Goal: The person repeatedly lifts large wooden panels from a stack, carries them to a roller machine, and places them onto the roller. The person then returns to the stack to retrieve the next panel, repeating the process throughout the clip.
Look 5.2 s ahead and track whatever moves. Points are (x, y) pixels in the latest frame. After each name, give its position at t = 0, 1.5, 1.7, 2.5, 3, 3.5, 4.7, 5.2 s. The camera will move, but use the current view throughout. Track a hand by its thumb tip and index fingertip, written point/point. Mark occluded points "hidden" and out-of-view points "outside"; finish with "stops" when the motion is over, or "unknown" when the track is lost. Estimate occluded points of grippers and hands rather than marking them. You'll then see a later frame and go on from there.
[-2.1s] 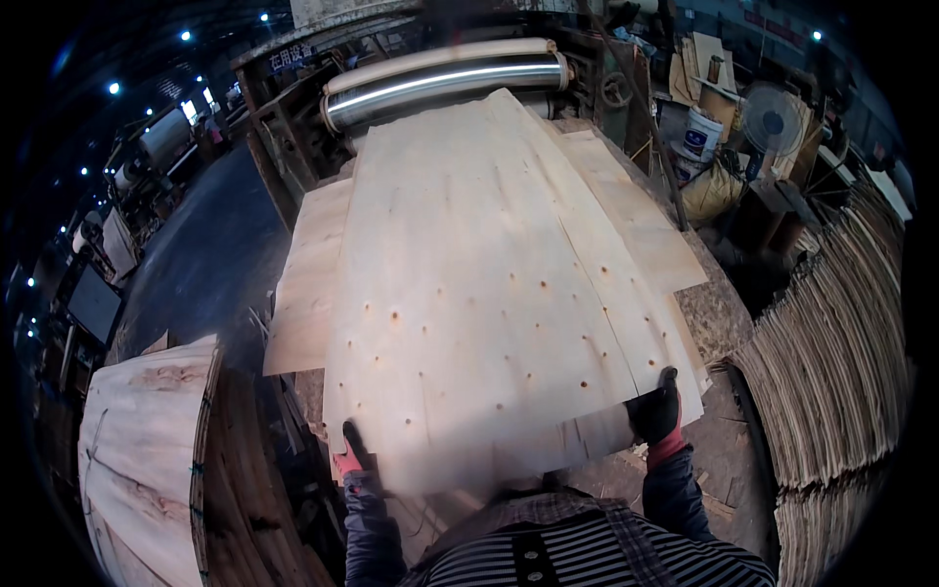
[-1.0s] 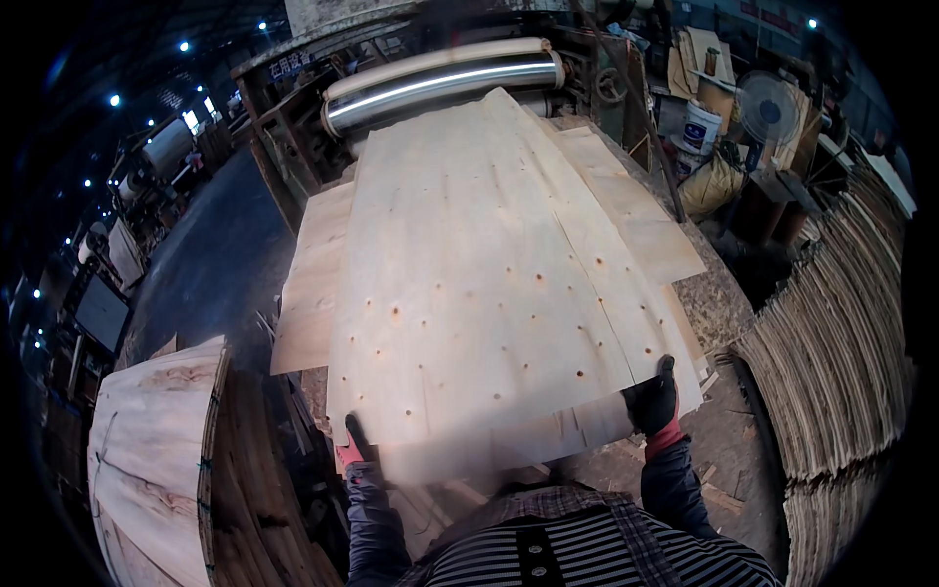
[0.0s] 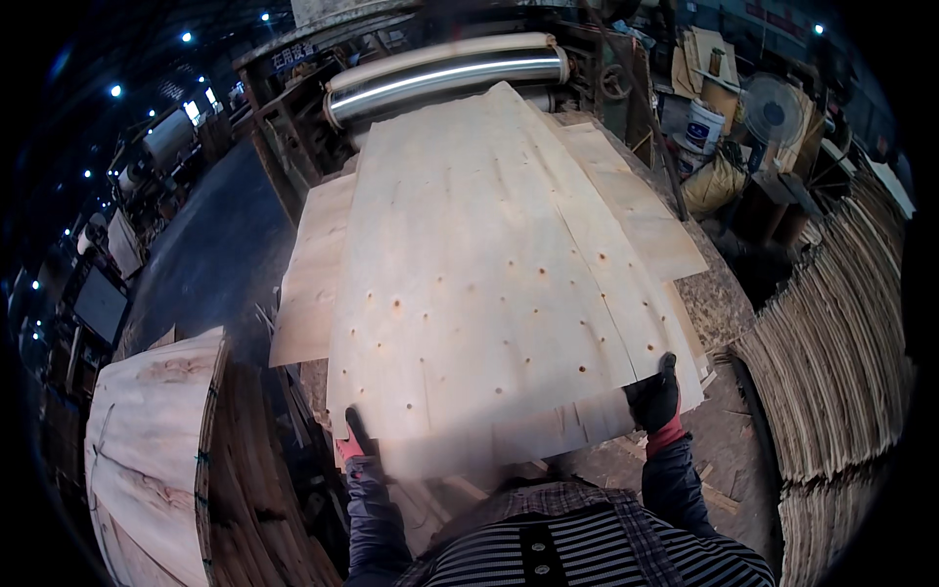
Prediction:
pale veneer sheet with many small knots: (484, 252) (484, 253) (484, 253) (458, 222) (470, 214) (435, 230) (441, 231) (460, 215)
left hand: (353, 413)/(348, 413) (349, 411)/(348, 407) (350, 411)/(348, 407) (297, 341)/(300, 328) (354, 344)/(354, 343) (337, 407)/(331, 392) (342, 396)/(340, 384) (362, 413)/(344, 404)
right hand: (678, 354)/(643, 355) (680, 354)/(647, 361) (678, 354)/(645, 359) (685, 307)/(679, 315) (533, 346)/(549, 298) (535, 332)/(537, 299) (531, 332)/(535, 301) (510, 345)/(504, 312)

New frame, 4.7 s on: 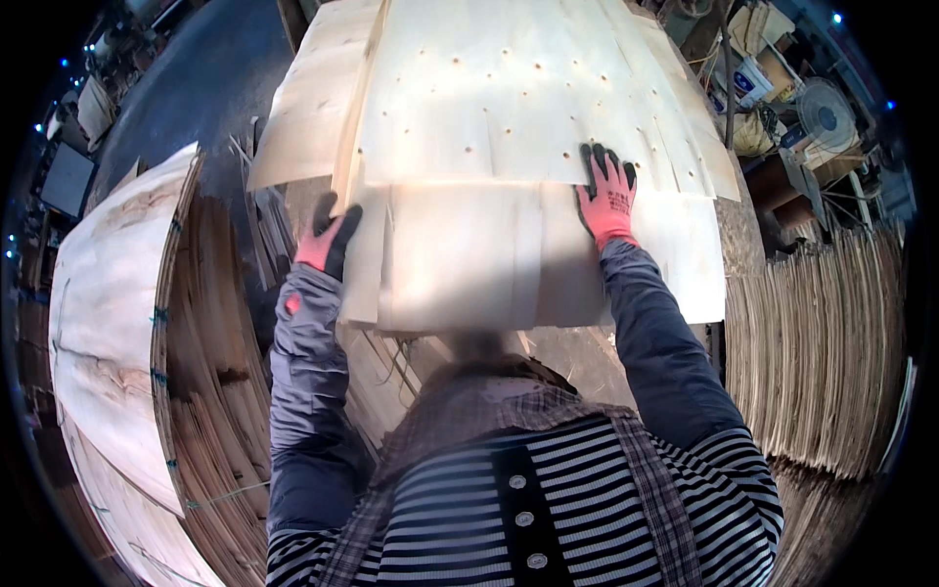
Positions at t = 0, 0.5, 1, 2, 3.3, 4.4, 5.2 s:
pale veneer sheet with many small knots: (506, 51) (536, 42) (549, 38) hidden (550, 37) stops
left hand: (345, 221)/(342, 206) (361, 246)/(338, 234) (352, 253)/(330, 247) (352, 254)/(334, 242) (350, 255)/(327, 250) stops
right hand: (579, 187)/(592, 156) (556, 193)/(559, 156) (553, 197)/(556, 158) unknown

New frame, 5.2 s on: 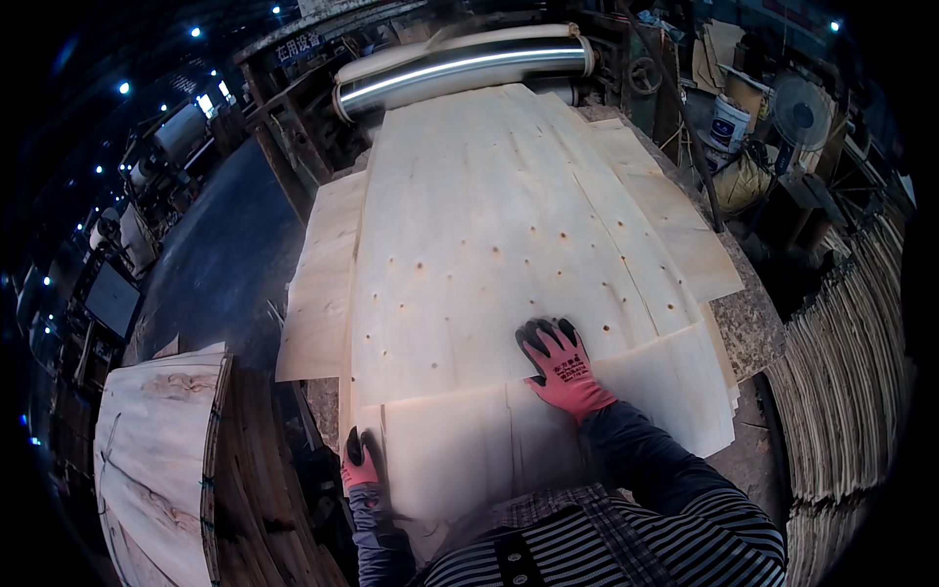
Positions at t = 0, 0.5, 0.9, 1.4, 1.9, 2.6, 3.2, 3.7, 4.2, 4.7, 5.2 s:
pale veneer sheet with many small knots: (493, 219) (492, 218) (487, 222) (418, 253) (415, 250) (427, 245) (420, 238) (413, 231) (412, 175) (429, 144) (380, 157)
pale veneer sheet with a thin crack: (487, 434) (487, 434) (487, 434) (487, 434) (487, 434) (487, 434) (487, 434) (487, 434) (487, 434) (487, 434) (466, 316)
left hand: (364, 447)/(347, 442) (366, 445)/(343, 440) (369, 444)/(350, 434) (381, 437)/(359, 432) (385, 436)/(364, 429) (377, 436)/(364, 429) (373, 440)/(361, 432) (372, 443)/(358, 433) (373, 452)/(360, 441) (373, 453)/(359, 443) (346, 439)/(357, 426)
right hand: (530, 381)/(528, 343) (531, 379)/(527, 342) (532, 379)/(529, 340) (538, 370)/(536, 329) (540, 367)/(540, 331) (541, 369)/(546, 329) unknown

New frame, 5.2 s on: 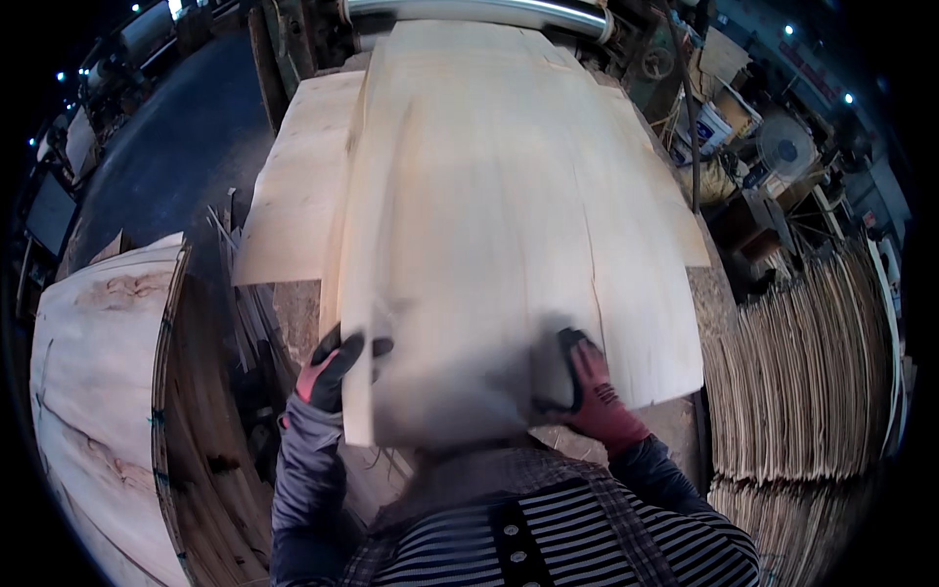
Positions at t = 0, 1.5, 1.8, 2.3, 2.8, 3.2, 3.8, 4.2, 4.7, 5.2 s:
pale veneer sheet with a thin crack: (506, 220) (435, 85) hidden hidden hidden hidden hidden hidden hidden hidden
smooth whitish veneer sheet: hidden (461, 226) (463, 269) (450, 241) (495, 110) (474, 72) hidden hidden hidden hidden
split veneer sheet with a wide gap: hidden hidden hidden hidden (516, 299) (516, 299) (522, 210) (503, 129) (472, 95) hidden
pale veneer sheet with reddish marks: hidden hidden hidden hidden (432, 301) (432, 301) (432, 301) (432, 301) (432, 301) (467, 254)
left hand: (353, 348)/(362, 332) (363, 411)/(333, 367) (337, 382)/(330, 342) (336, 396)/(343, 375) (339, 392)/(343, 382) (341, 401)/(340, 384) (324, 432)/(334, 407) (303, 353)/(311, 336) (388, 418)/(349, 367) (369, 407)/(347, 362)
right hand: (546, 408)/(571, 344) (499, 269)/(505, 217) (526, 446)/(540, 392) (527, 418)/(518, 394) (536, 209)/(517, 177) (521, 202)/(530, 166) (574, 476)/(591, 429) (541, 285)/(554, 244) (481, 158)/(493, 127) (534, 434)/(544, 368)

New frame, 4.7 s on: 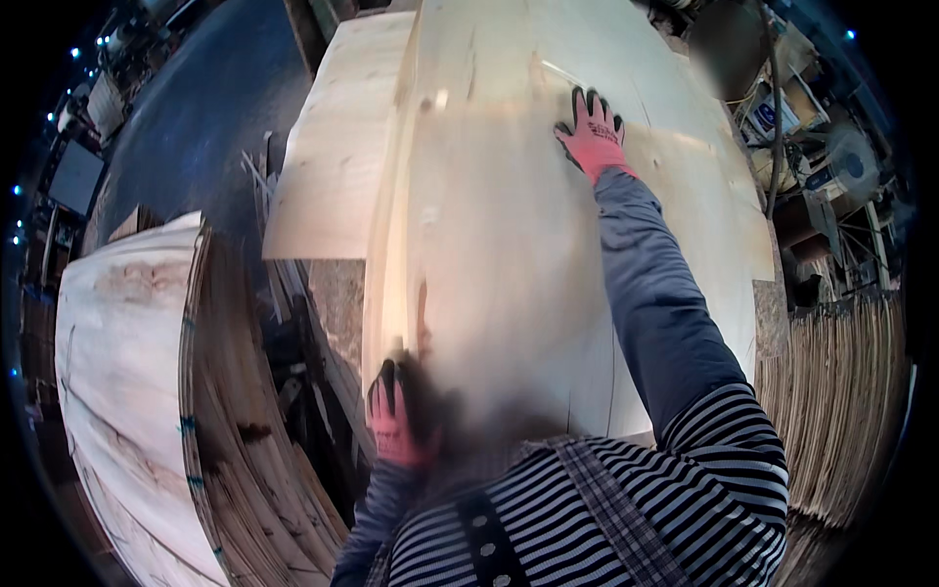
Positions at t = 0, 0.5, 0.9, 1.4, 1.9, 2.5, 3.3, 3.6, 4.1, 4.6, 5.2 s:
pale veneer sheet with reddish marks: (521, 249) (551, 257) (579, 261) (598, 93) (580, 3) hidden hidden hidden hidden hidden hidden
cream veneer sheet with brown streaks: hidden hidden hidden (515, 329) (515, 329) (560, 310) (579, 38) outside outside hidden hidden
tan grained veneer sheet: hidden hidden hidden hidden hidden hidden (532, 254) (532, 254) (585, 231) (601, 220) (769, 202)
left hand: (436, 424)/(397, 375) (419, 425)/(396, 374) (391, 416)/(418, 384) (407, 403)/(421, 387) (395, 409)/(401, 391) (486, 515)/(493, 450) (418, 406)/(383, 373) (418, 396)/(399, 370) (447, 398)/(459, 378) (343, 307)/(413, 268) (613, 377)/(627, 355)
right hand: (561, 130)/(578, 95) (582, 451)/(606, 389) (617, 454)/(634, 420) (589, 248)/(590, 210) (546, 328)/(552, 263) (669, 452)/(691, 435) (538, 131)/(547, 102) (545, 317)/(561, 257) (572, 458)/(601, 409) (732, 300)/(736, 268) (815, 452)/(858, 426)

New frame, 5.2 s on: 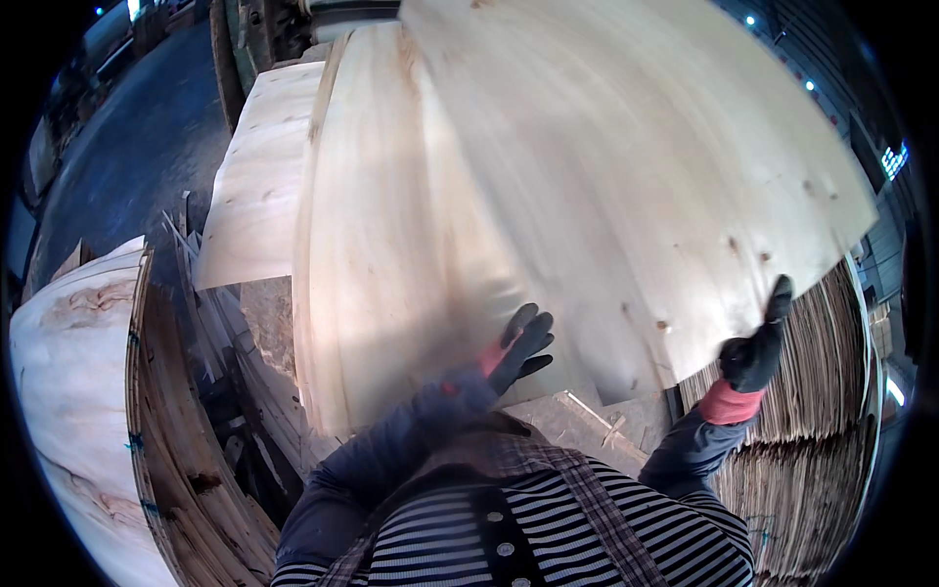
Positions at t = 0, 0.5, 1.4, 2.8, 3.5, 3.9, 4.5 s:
tan grained veneer sheet: (631, 154) (462, 177) (413, 63) hidden hidden hidden hidden
yellowish veneer sheet with a brown stripe: (418, 235) (418, 235) (418, 235) (425, 94) (413, 93) (413, 93) hidden
whitish veneer sheet with teal tape: hidden hidden hidden (435, 281) (442, 215) (421, 174) (459, 76)
left hand: (526, 326)/(536, 312) (332, 304)/(337, 295) (336, 404)/(307, 372) (327, 408)/(290, 383) (314, 277)/(298, 224) (348, 407)/(304, 376) (331, 393)/(292, 369)
right hand: (749, 327)/(784, 288) (542, 380)/(523, 348) (467, 203)/(450, 195) (447, 184)/(453, 151) (522, 350)/(529, 304) (606, 299)/(623, 243) (470, 147)/(478, 125)

